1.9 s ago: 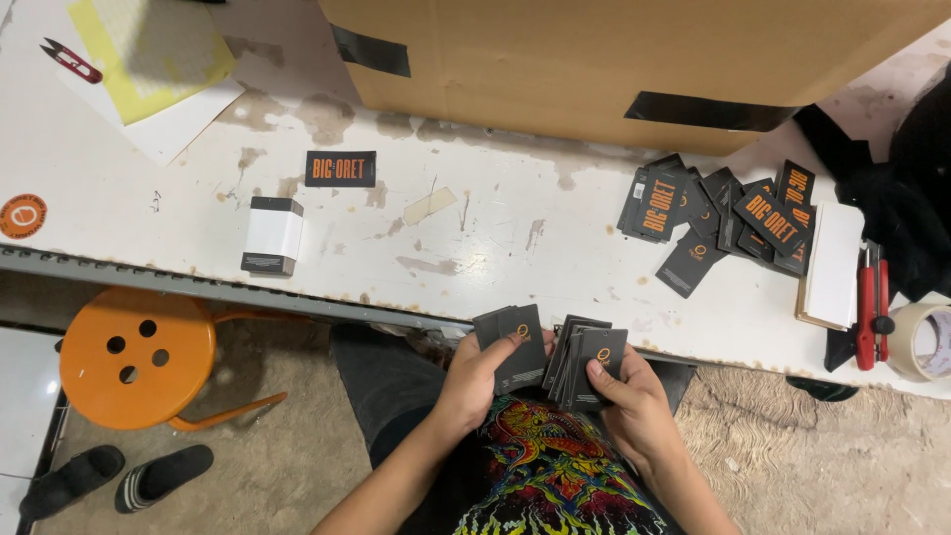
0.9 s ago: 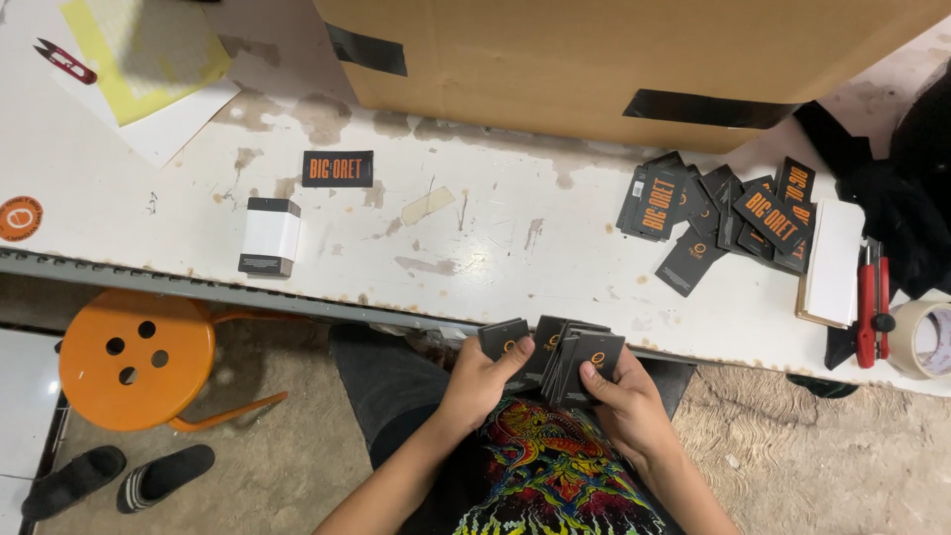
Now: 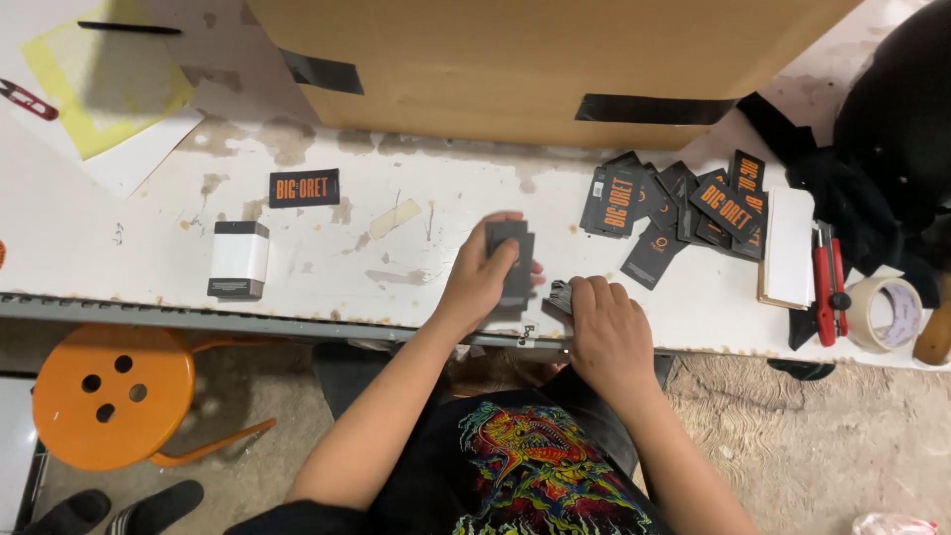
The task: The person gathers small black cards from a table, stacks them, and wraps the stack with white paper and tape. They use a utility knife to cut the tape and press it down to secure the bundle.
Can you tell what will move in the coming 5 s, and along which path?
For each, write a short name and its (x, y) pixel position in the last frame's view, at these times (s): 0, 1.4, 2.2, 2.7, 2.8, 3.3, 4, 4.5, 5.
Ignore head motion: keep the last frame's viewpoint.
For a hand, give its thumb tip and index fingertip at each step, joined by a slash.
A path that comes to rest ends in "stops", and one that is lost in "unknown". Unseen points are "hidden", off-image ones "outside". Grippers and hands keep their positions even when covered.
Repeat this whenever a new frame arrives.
thick stack of black cards: (510, 260) (523, 272) (526, 256) (528, 258) (526, 256) (498, 256) (516, 259) (504, 322) (520, 358)
loose bunch of black cards: (565, 300) (604, 206) stops
left hand: (514, 247)/(526, 222) (511, 282)/(513, 254) (507, 278)/(503, 244) (513, 278)/(519, 247) (512, 276)/(519, 242) (505, 264)/(519, 255) (485, 251)/(500, 250) (511, 300)/(505, 286) (553, 375)/(558, 348)
right hand: (574, 319)/(580, 288) (556, 265)/(533, 236) (531, 271)/(535, 243) (589, 263)/(571, 203) (572, 270)/(552, 211) (516, 276)/(519, 244) (521, 268)/(524, 241) (529, 312)/(512, 296) (540, 446)/(567, 263)

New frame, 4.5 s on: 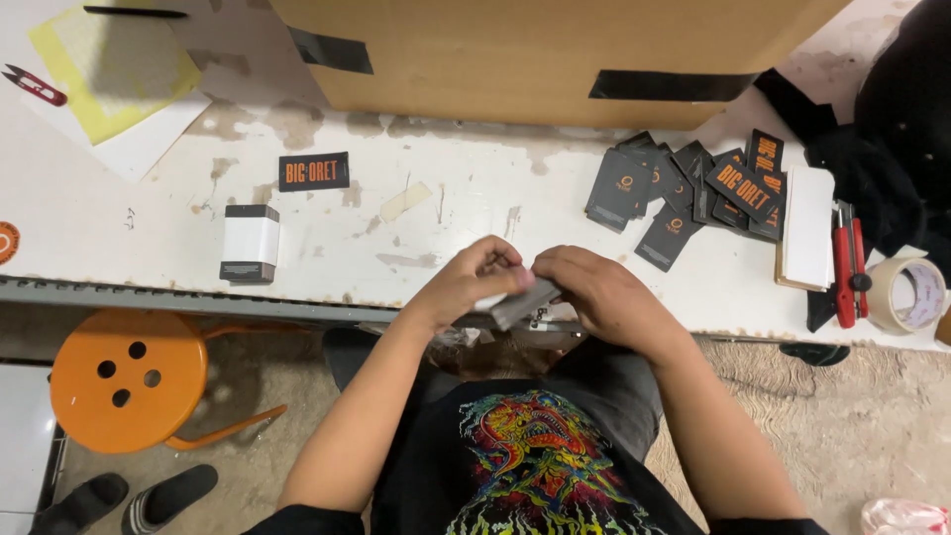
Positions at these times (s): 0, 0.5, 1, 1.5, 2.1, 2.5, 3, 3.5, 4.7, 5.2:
thick stack of black cards: (522, 302) (537, 338) (562, 353) (585, 366) (580, 367) (573, 359) (555, 355) (558, 369) (551, 404) (568, 362)
white paper strip: (808, 226) (808, 226) (808, 226) (808, 226) (818, 223) (817, 230) (819, 262) (581, 347) (553, 403) (567, 357)
left hand: (528, 279)/(521, 266) (572, 354)/(576, 328) (585, 357)/(597, 331) (594, 400)/(617, 357) (592, 400)/(613, 379) (583, 387)/(607, 364) (562, 385)/(593, 361) (582, 400)/(589, 357) (545, 404)/(593, 373) (531, 381)/(572, 363)
right hand: (547, 292)/(529, 275) (561, 424)/(588, 239) (555, 401)/(582, 274) (588, 415)/(599, 289) (792, 272)/(809, 262) (810, 277)/(834, 268) (859, 305)/(873, 297) (640, 313)/(632, 295) (560, 406)/(544, 358) (582, 377)/(565, 345)

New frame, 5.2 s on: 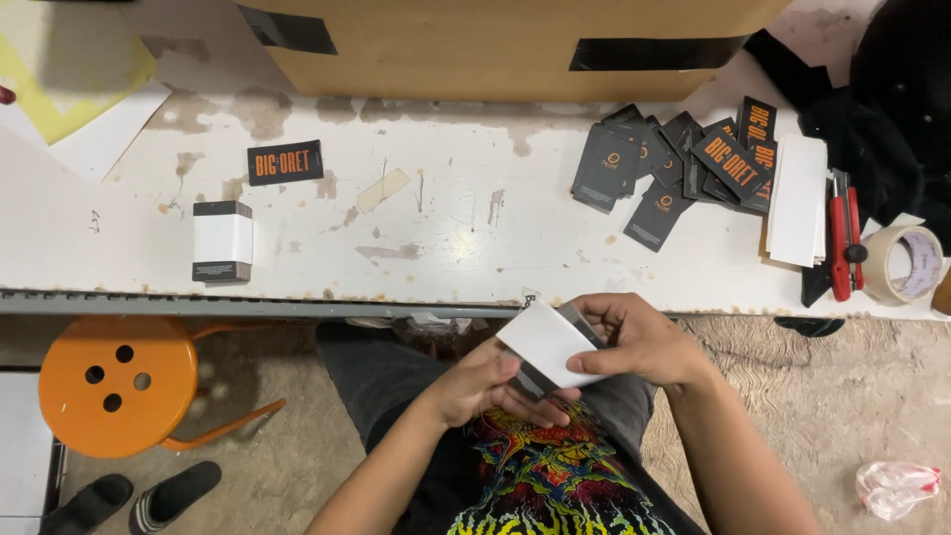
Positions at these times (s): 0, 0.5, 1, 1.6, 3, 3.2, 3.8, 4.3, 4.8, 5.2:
thick stack of black cards: (551, 351) (547, 329) (539, 330) (531, 323) (535, 307) (528, 300) (525, 295) (520, 293) (524, 302) (525, 321)
white paper strip: (551, 345) (549, 332) (537, 341) (519, 314) (543, 324) (539, 312) (527, 291) (523, 287) (522, 298) (519, 316)
left hand: (512, 372)/(556, 350) (535, 346)/(531, 304) (521, 340)/(519, 303) (505, 311)/(526, 315) (524, 325)/(522, 294) (527, 334)/(511, 266) (526, 313)/(523, 273) (523, 315)/(502, 259) (526, 317)/(525, 286) (509, 317)/(526, 305)
right hand: (566, 366)/(548, 332) (556, 341)/(548, 307) (542, 341)/(535, 307) (542, 349)/(565, 300) (543, 321)/(546, 289) (544, 309)/(547, 282) (542, 284)/(541, 279) (539, 274)/(544, 274) (538, 279)/(537, 264) (528, 331)/(529, 308)

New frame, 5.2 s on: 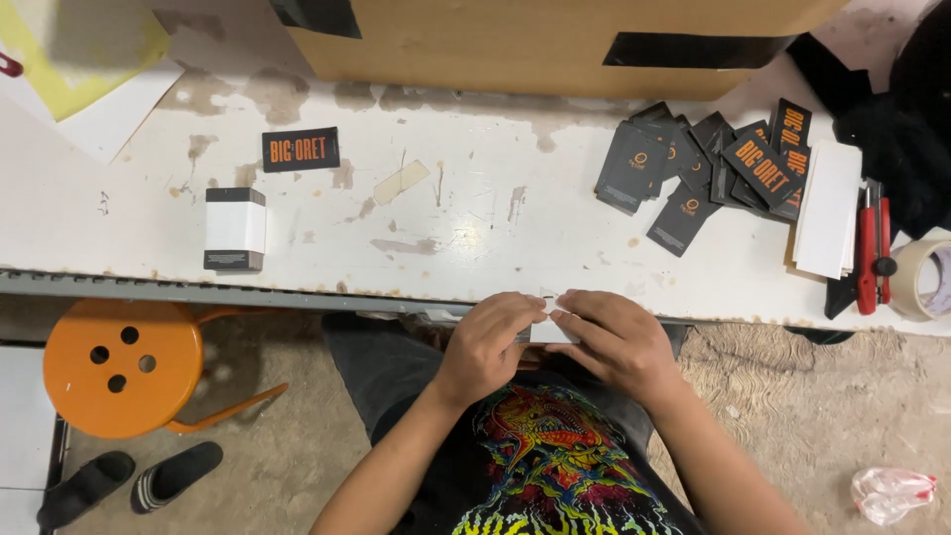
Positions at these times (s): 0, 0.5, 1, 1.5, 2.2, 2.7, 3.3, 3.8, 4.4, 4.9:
thick stack of black cards: (547, 327) (543, 275) (537, 271) (538, 269) (543, 270) (543, 273) (555, 270) (550, 273) (538, 267) (548, 271)
white paper strip: (548, 327) (548, 272) (541, 268) (543, 264) (548, 266) (548, 271) (560, 268) (554, 269) (547, 272) (559, 271)
roll of masking tape: (924, 279) (924, 279) (924, 279) (924, 279) (924, 279) (924, 279) (924, 279) (940, 269) (592, 240) (620, 259)
left hand: (530, 322)/(549, 311) (537, 272)/(551, 263) (546, 305)/(547, 254) (538, 277)/(541, 274) (545, 288)/(549, 258) (543, 289)/(549, 264) (546, 279)/(555, 265) (542, 283)/(549, 269) (544, 279)/(549, 272) (554, 274)/(558, 276)
right hand: (549, 338)/(553, 315) (549, 286)/(555, 266) (545, 288)/(545, 283) (548, 289)/(556, 255) (546, 286)/(571, 269) (556, 271)/(575, 270) (682, 253)/(681, 253) (938, 271)/(935, 277) (598, 277)/(601, 269) (605, 295)/(641, 282)

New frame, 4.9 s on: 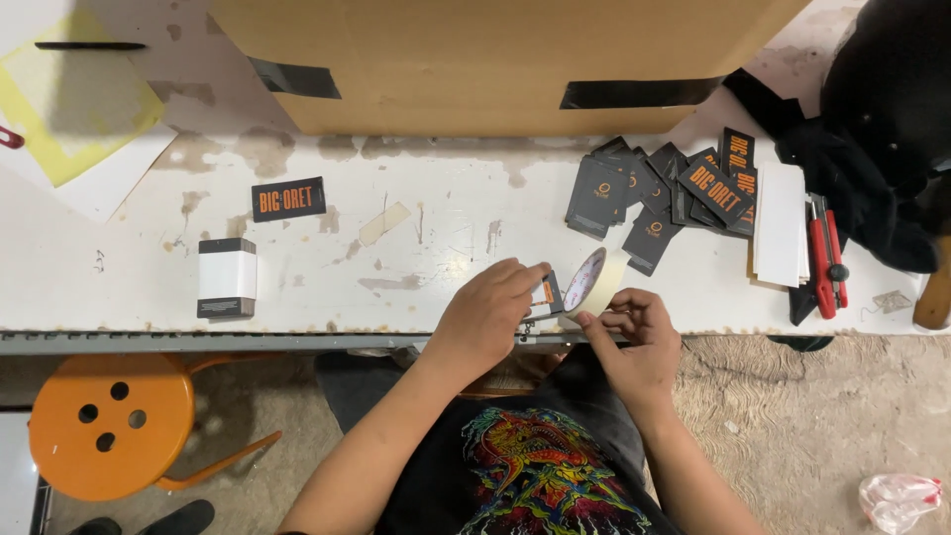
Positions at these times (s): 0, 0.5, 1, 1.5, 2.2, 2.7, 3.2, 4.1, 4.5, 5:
roll of masking tape: (594, 282) (594, 283) (603, 264) (607, 298) (605, 372) (603, 371) (604, 379) stops
red utility knife: (826, 259) (826, 259) (826, 259) (826, 259) (826, 259) (826, 259) (826, 259) (826, 259) (828, 249) (792, 293)
left hand: (533, 300)/(537, 302) (531, 302)/(593, 300) (526, 304)/(593, 307) (519, 314)/(554, 325) (524, 306)/(549, 326) (524, 305)/(551, 325) (524, 308)/(552, 322) (509, 307)/(552, 311) (508, 301)/(572, 306) (525, 305)/(591, 321)
right hand: (583, 317)/(616, 303) (627, 291)/(635, 284) (622, 225)/(614, 222) (622, 257)/(622, 250) (592, 327)/(598, 320) (591, 326)/(603, 266) (640, 325)/(628, 334) (677, 374)/(662, 363) (817, 269)/(848, 258) (787, 311)/(790, 272)

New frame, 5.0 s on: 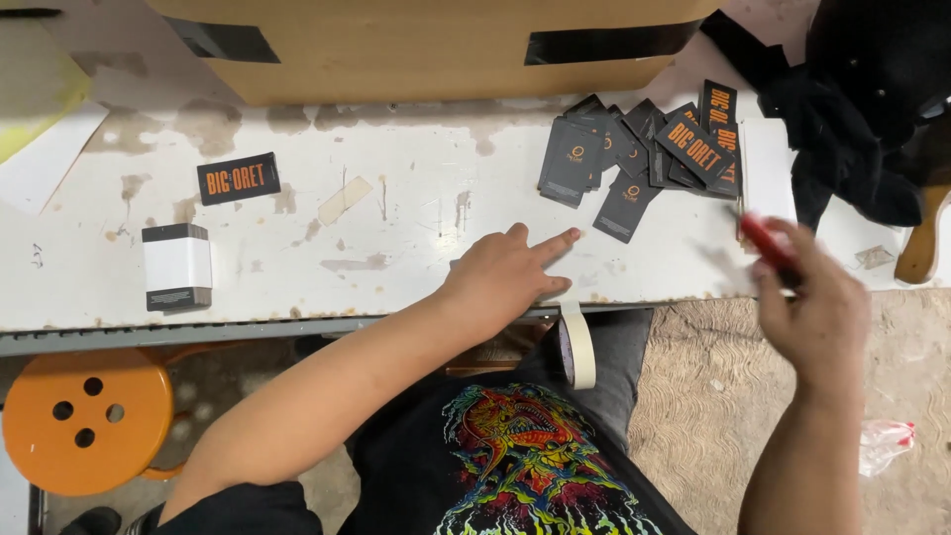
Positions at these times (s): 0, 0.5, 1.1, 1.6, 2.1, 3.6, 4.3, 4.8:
roll of masking tape: (576, 349) (576, 349) (576, 349) (576, 349) (576, 349) (753, 187) (744, 190) (744, 190)
red utility knife: (770, 248) (617, 297) (611, 293) (633, 293) (686, 217) stops
left hand: (495, 276)/(564, 288) (516, 287)/(548, 288) (513, 300)/(535, 285) (526, 311)/(523, 282) (510, 290)/(523, 296) (476, 271)/(525, 232) (491, 267)/(513, 243) (495, 265)/(508, 253)
right hand: (764, 268)/(767, 227) (630, 296)/(620, 288) (622, 292)/(615, 284) (644, 293)/(637, 288) (688, 230)/(696, 195) (731, 214)/(742, 200) (576, 278)/(565, 287) (566, 277)/(567, 290)

